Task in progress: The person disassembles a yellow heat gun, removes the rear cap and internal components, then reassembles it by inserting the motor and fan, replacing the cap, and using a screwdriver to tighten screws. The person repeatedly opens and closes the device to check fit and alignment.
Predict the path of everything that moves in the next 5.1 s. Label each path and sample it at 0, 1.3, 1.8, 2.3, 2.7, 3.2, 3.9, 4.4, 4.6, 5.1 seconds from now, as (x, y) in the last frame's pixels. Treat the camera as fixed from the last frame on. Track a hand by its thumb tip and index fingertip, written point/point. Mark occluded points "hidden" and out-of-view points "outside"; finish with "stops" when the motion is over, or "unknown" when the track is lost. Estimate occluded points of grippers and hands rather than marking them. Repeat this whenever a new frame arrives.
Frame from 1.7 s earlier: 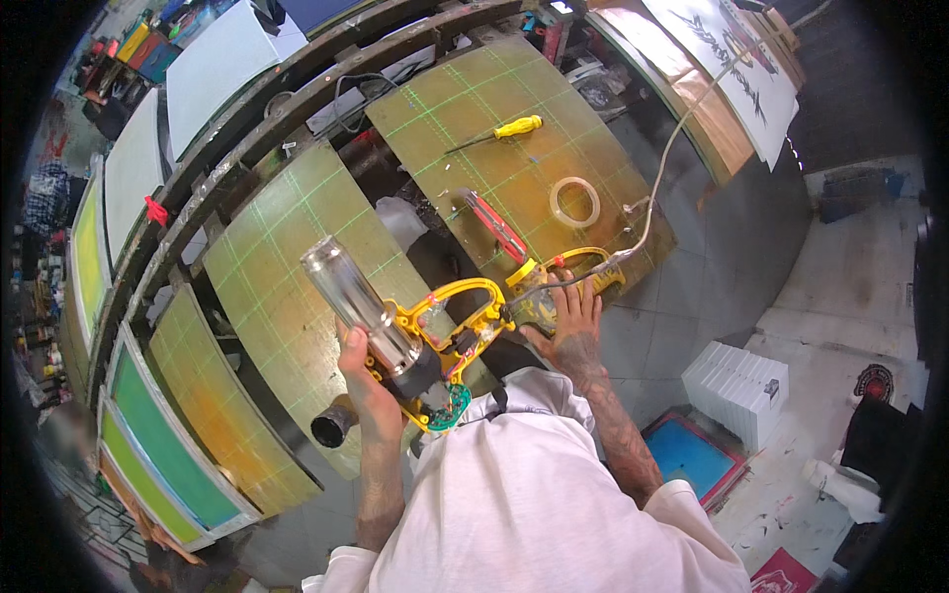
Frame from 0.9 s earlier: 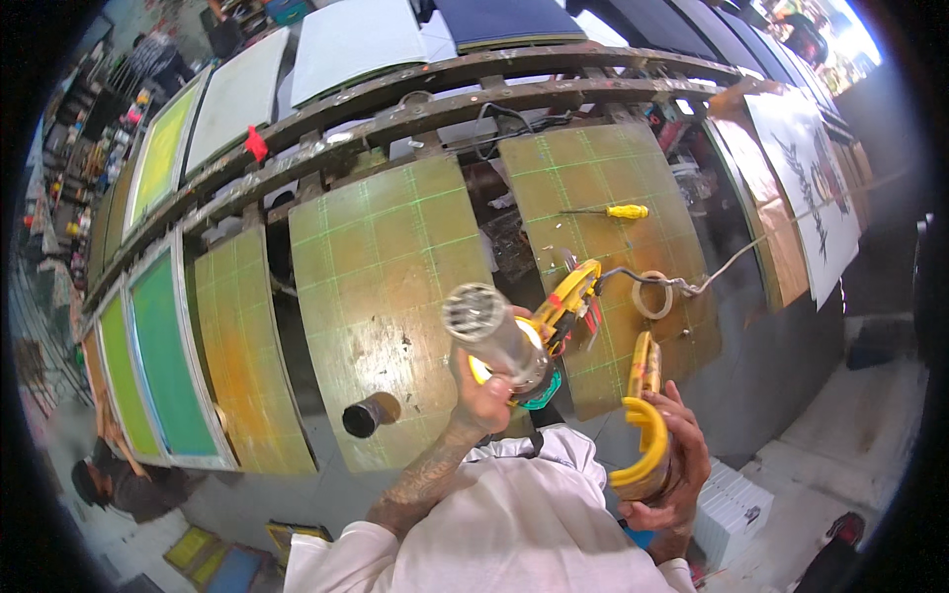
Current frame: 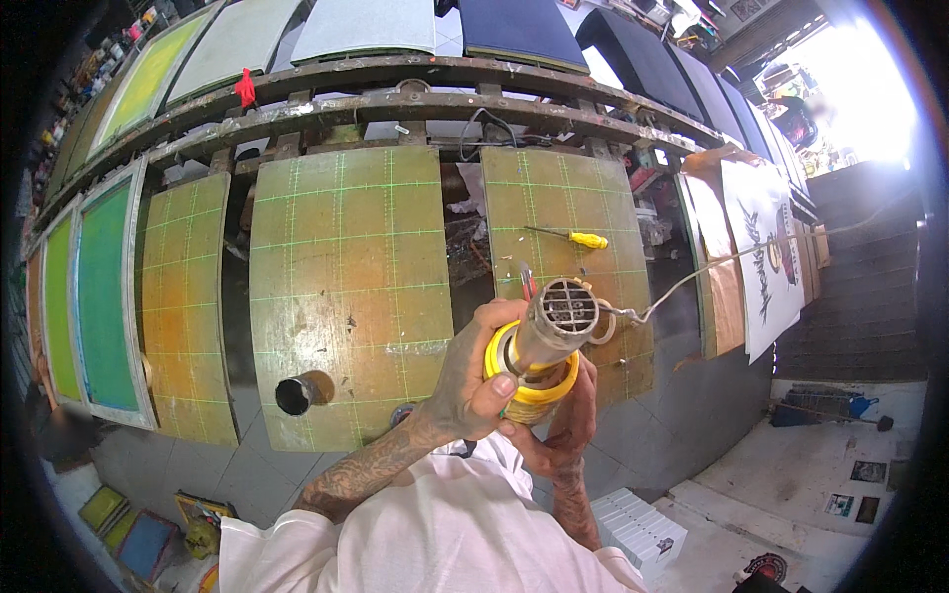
yellow heat gun body with metal nozzle: (531, 351) (532, 268) (528, 241) (541, 256) (537, 273) (489, 295) (418, 281) (381, 273) (371, 271) (384, 278)
yellow heat gun casing half: (544, 397) (554, 326) (558, 294) (562, 306) (553, 312) (559, 433) (523, 439) stops
round black rear cap: (403, 415) (403, 415) (403, 415) (403, 415) (403, 415) (403, 415) (403, 415) (430, 424) (437, 395) (424, 388)
left hand: (508, 373)/(526, 312) (498, 237)/(532, 251) (493, 199)/(547, 226) (515, 224)/(552, 231) (511, 248)/(537, 242) (440, 239)/(491, 246) (366, 229)/(422, 236) (332, 236)/(377, 231) (324, 238)/(373, 233) (309, 235)/(363, 224)
right hand: (500, 420)/(565, 353) (521, 355)/(580, 283) (528, 312)/(588, 253) (534, 350)/(592, 278) (526, 361)/(584, 291) (573, 452)/(602, 391) (418, 444)/(431, 401) (404, 440)/(443, 406) (388, 415)/(473, 376) (381, 395)/(453, 376)

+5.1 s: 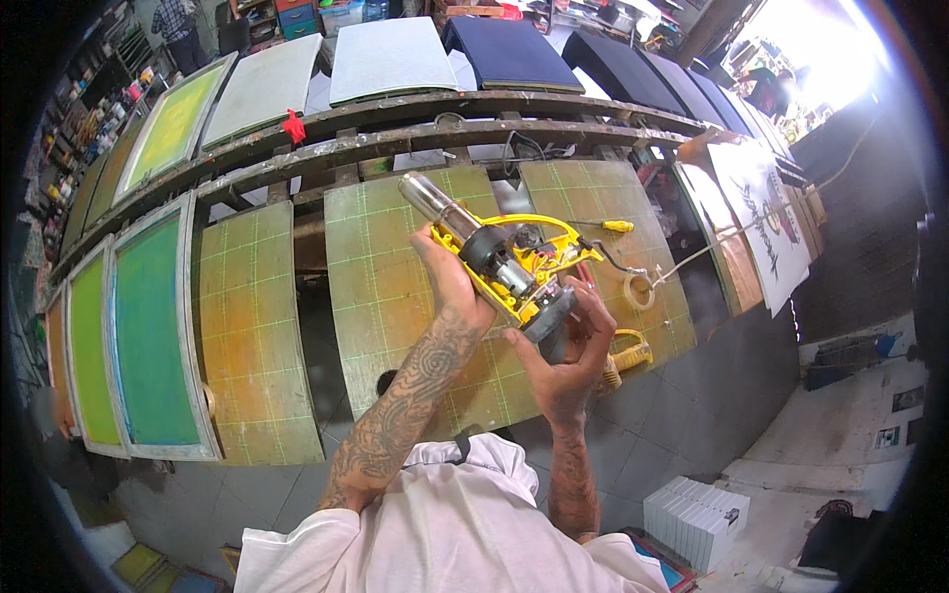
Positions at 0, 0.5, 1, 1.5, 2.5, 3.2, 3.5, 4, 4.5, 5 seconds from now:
yellow heat gun body with metal nozzle: (486, 254) (495, 246) (507, 249) (506, 244) (492, 243) (506, 255) (510, 256) (533, 264) (515, 256) (507, 267)
round black rear cap: (549, 317) (552, 311) (571, 323) (638, 336) (575, 339) (583, 358) (587, 362) (596, 354) (574, 342) (572, 355)
left hand: (418, 225)/(463, 213) (427, 216)/(466, 207) (437, 213)/(477, 202) (440, 212)/(486, 204) (414, 207)/(473, 192) (412, 205)/(492, 193) (414, 203)/(499, 190) (424, 213)/(508, 191) (423, 227)/(491, 205) (433, 239)/(488, 225)
right hand: (510, 336)/(576, 292) (530, 328)/(561, 304) (539, 344)/(606, 297) (640, 375)/(664, 300) (530, 366)/(607, 319) (537, 367)/(608, 352) (533, 375)/(620, 344) (571, 377)/(623, 320) (541, 358)/(605, 317) (550, 373)/(584, 345)

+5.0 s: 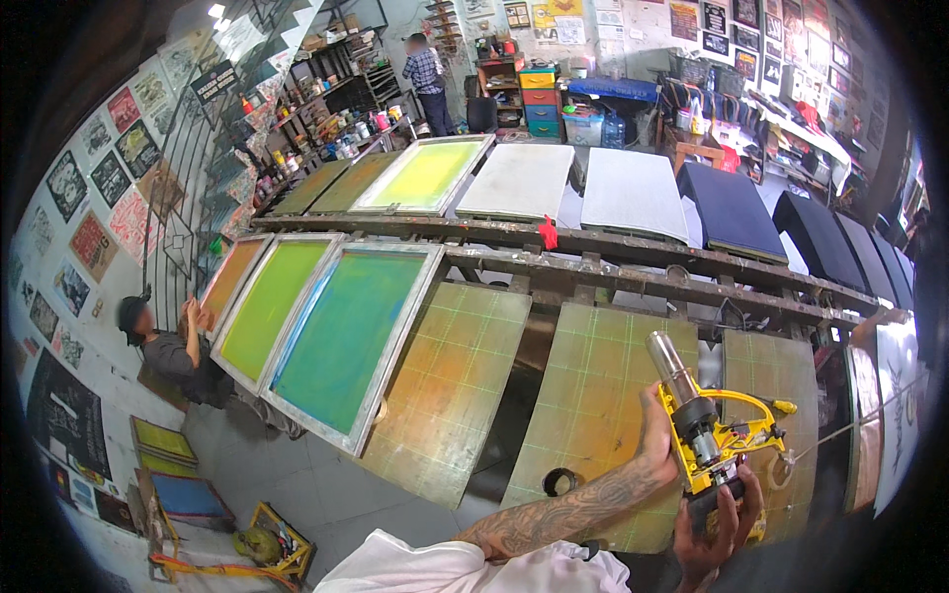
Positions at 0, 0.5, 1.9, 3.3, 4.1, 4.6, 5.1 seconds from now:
yellow heat gun body with metal nozzle: (695, 420) (658, 432) (647, 441) (638, 454) (637, 427) (646, 416) (635, 424)
round black rear cap: (716, 497) (740, 524) (731, 488) (540, 126) (751, 427) (722, 528) (703, 513)
left hand: (652, 381)/(694, 382) (615, 397)/(656, 396) (615, 413)/(652, 411) (606, 422)/(643, 424) (603, 400)/(639, 397) (617, 388)/(650, 388) (601, 395)/(641, 396)
right hand: (693, 508)/(729, 489) (707, 527)/(753, 504) (700, 491)/(729, 474) (503, 143)/(522, 50) (722, 450)/(768, 379) (701, 550)/(738, 507) (692, 540)/(719, 487)

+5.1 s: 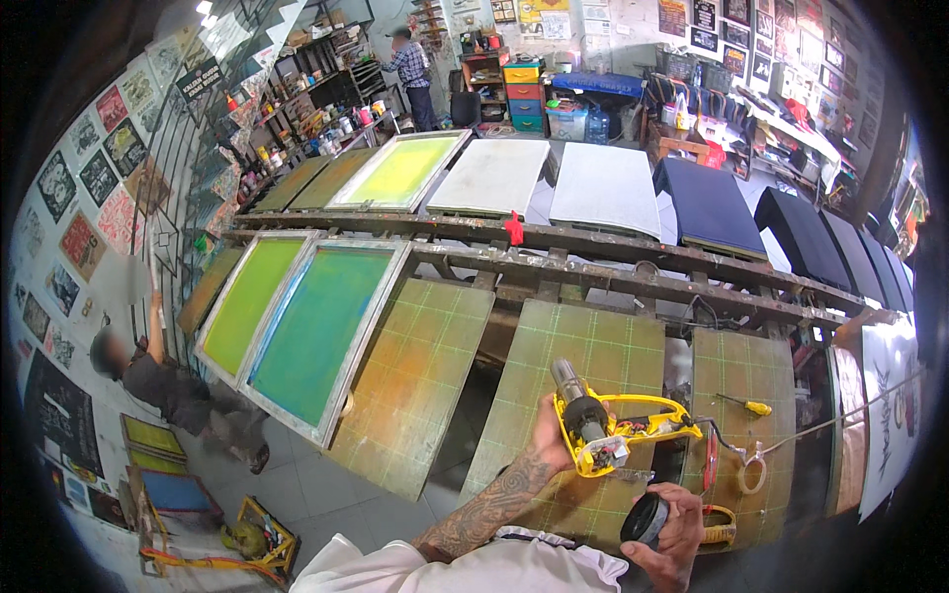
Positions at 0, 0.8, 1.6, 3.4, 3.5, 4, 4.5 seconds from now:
yellow heat gun body with metal nozzle: (589, 421) hidden (620, 413) (658, 441) (663, 440) (654, 433) (647, 431)
round black rear cap: (645, 520) (566, 429) (670, 501) (682, 519) (685, 514) (684, 510) (685, 495)
left hand: (554, 391)/(594, 393) (576, 394)/(608, 399) (612, 379)/(639, 381) (612, 381)/(676, 374) (617, 380)/(681, 373) (621, 382)/(670, 378) (625, 394)/(666, 404)
right hand: (632, 547)/(665, 494) (553, 482)/(510, 375) (613, 523)/(705, 483) (628, 532)/(708, 494) (641, 530)/(704, 490) (634, 525)/(715, 489) (642, 511)/(718, 485)

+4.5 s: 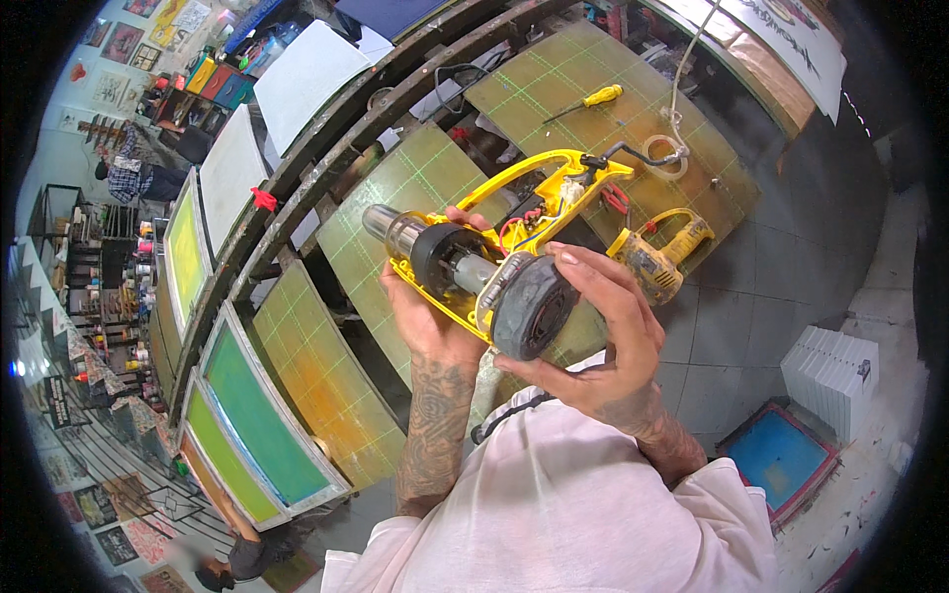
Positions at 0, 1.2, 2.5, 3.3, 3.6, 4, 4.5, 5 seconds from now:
yellow heat gun body with metal nozzle: (449, 259) (428, 257) (476, 294) (462, 276) (461, 277) (471, 271) (480, 275) (466, 298)
yellow heat gun casing half: (654, 258) (654, 258) (614, 293) (561, 308) (558, 311) (567, 317) (571, 319) (572, 324)
round black rear cap: (535, 308) (563, 328) hidden hidden hidden hidden hidden hidden
left hand: (389, 252)/(430, 219) (376, 244)/(410, 213) (394, 284)/(439, 233) (412, 299)/(466, 235) (412, 302)/(469, 237) (426, 308)/(472, 244) (432, 315)/(475, 244) (422, 327)/(469, 260)
right hand: (509, 361)/(563, 264) (550, 355)/(575, 297) (567, 351)/(602, 266) (499, 356)/(524, 256) (499, 355)/(521, 257) (501, 356)/(523, 259) (506, 356)/(529, 260) (509, 361)/(532, 272)

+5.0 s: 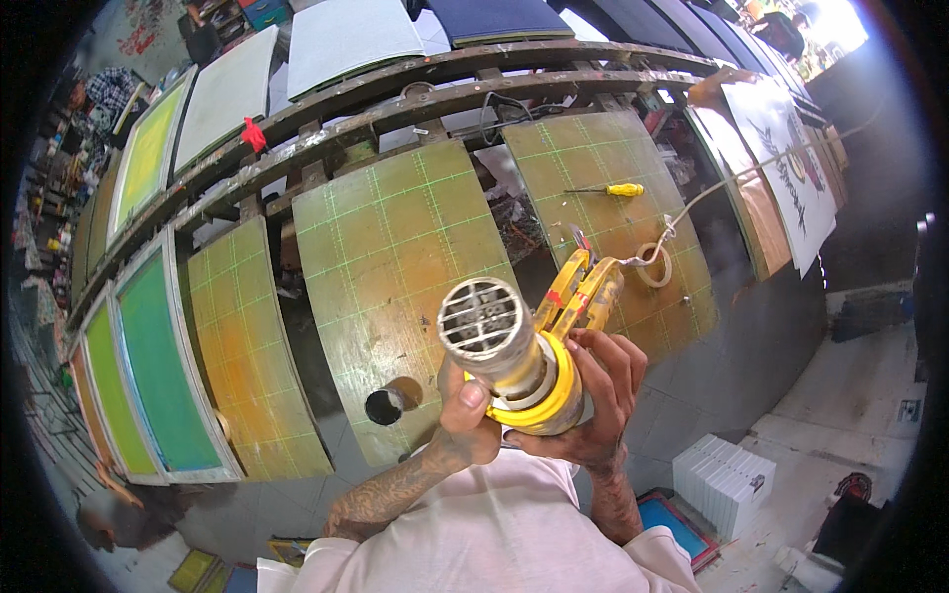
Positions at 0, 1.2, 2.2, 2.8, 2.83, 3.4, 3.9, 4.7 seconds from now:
yellow heat gun body with metal nozzle: (509, 360) (521, 361) (526, 251) (598, 330) (595, 331) (557, 375) (490, 406) (395, 330)
yellow heat gun casing half: (560, 397) (555, 404) (564, 288) (585, 374) (584, 375) (566, 400) (541, 398) (423, 303)
round black rear cap: hidden hidden (496, 406) hidden hidden hidden hidden (504, 381)
left hand: (474, 383)/(505, 316) (484, 379)/(504, 311) (484, 222)/(551, 240) (627, 394)/(590, 277) (626, 395)/(589, 279) (580, 431)/(549, 335) (530, 455)/(472, 377) (327, 302)/(374, 283)
right hand: (505, 421)/(564, 350) (507, 419)/(565, 343) (538, 352)/(562, 272) (539, 388)/(580, 326) (539, 389)/(579, 327) (540, 390)/(563, 338) (484, 432)/(505, 350) (495, 412)/(501, 363)

